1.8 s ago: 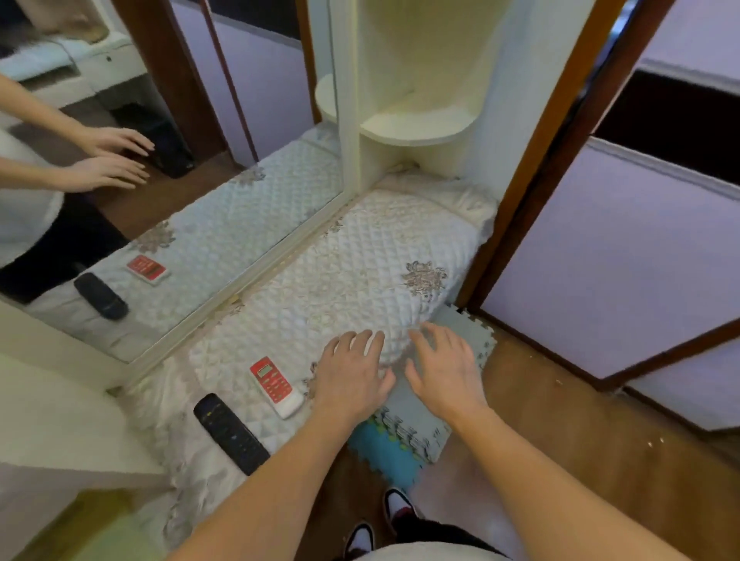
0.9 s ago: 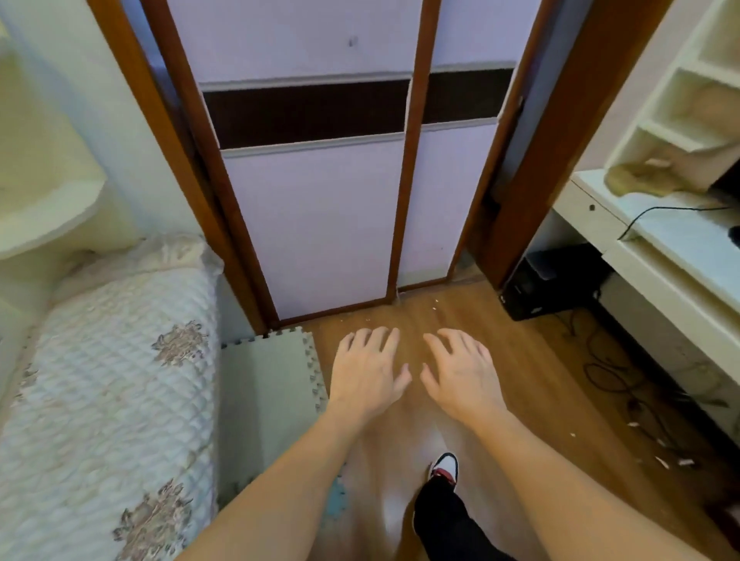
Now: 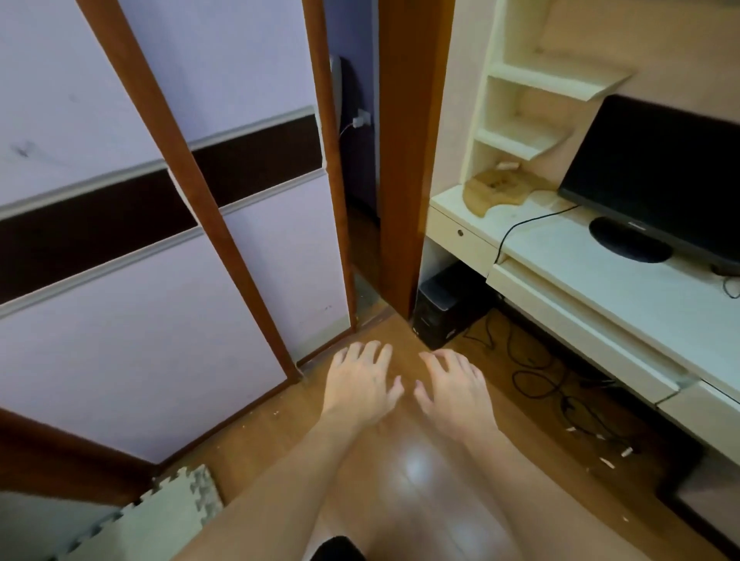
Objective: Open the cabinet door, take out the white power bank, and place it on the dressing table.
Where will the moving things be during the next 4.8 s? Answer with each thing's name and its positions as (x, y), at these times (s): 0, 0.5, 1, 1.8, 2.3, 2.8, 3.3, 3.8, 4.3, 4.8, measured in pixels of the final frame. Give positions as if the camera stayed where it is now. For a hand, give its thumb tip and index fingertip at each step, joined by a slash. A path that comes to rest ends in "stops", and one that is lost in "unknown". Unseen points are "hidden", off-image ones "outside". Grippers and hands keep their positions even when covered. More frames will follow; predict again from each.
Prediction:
left hand: (405, 372)/(391, 340) (408, 283)/(403, 265) (407, 215)/(409, 203) (479, 170)/(479, 165) (497, 138)/(500, 128) (521, 33)/(524, 19) outside outside outside outside
right hand: (416, 382)/(422, 355) (411, 291)/(420, 276) (420, 229)/(433, 220) (492, 178)/(500, 180) (508, 154)/(517, 150) (538, 55)/(553, 42) outside outside outside outside

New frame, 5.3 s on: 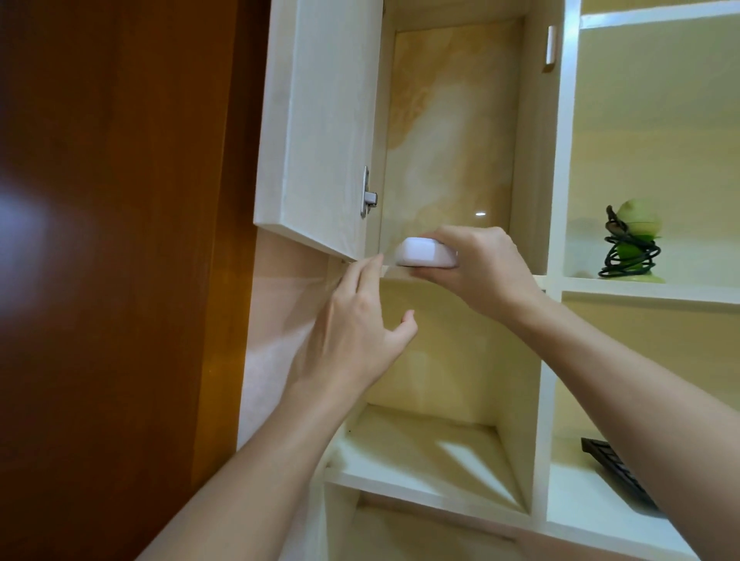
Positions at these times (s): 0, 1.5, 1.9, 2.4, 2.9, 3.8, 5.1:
white power bank: (425, 252) outside outside outside hidden hidden hidden
left hand: (409, 312)/(380, 255) outside outside outside unknown
right hand: (411, 270)/(433, 253) outside outside outside unknown

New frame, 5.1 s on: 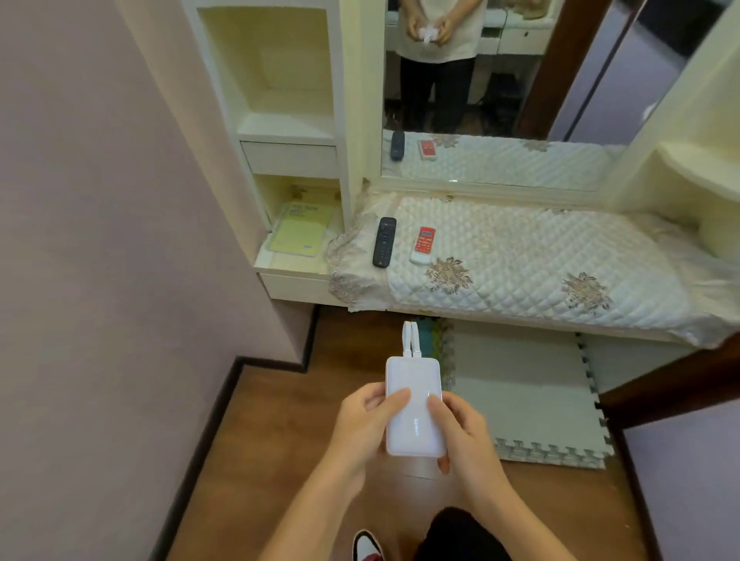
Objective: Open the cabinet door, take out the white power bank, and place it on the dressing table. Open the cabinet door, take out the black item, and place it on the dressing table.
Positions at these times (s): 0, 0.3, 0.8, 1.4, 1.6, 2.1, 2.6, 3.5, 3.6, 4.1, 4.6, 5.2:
white power bank: (414, 405) (436, 354) (480, 271) (482, 255) (478, 248) (472, 247) (472, 248) (472, 248) (472, 248) (472, 248) (472, 248) hidden
left hand: (409, 395)/(405, 388) (433, 342)/(429, 341) (477, 263)/(473, 263) (479, 247)/(472, 248) (477, 241)/(469, 242) (468, 242)/(460, 243) (473, 232)/(460, 227) (493, 217)/(485, 203) (505, 219)/(498, 206) (559, 271)/(573, 262) (629, 394)/(669, 393) outside
right hand: (424, 402)/(415, 404) (447, 344)/(437, 351) (489, 265)/(482, 269) (493, 248)/(487, 255) (488, 241)/(484, 250) (484, 239)/(480, 248) (489, 233)/(492, 236) (508, 213)/(512, 210) (517, 216)/(524, 213) (581, 300)/(611, 299) (637, 453)/(686, 480) outside

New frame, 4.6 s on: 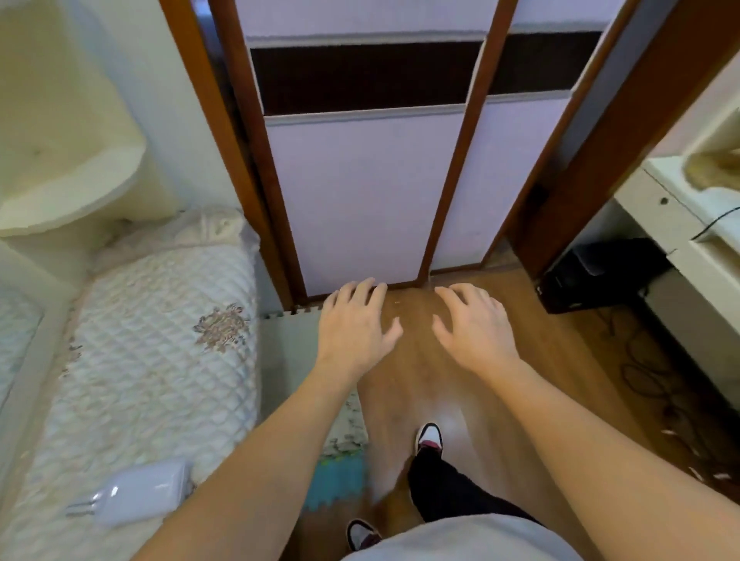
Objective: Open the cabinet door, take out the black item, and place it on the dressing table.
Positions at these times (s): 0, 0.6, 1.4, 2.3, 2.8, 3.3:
left hand: (395, 319)/(379, 290) (521, 258)/(509, 236) (636, 200)/(632, 183) (684, 125)/(688, 117) outside outside
right hand: (436, 318)/(442, 292) (549, 275)/(556, 259) (656, 225)/(666, 217) (710, 146)/(728, 143) outside outside

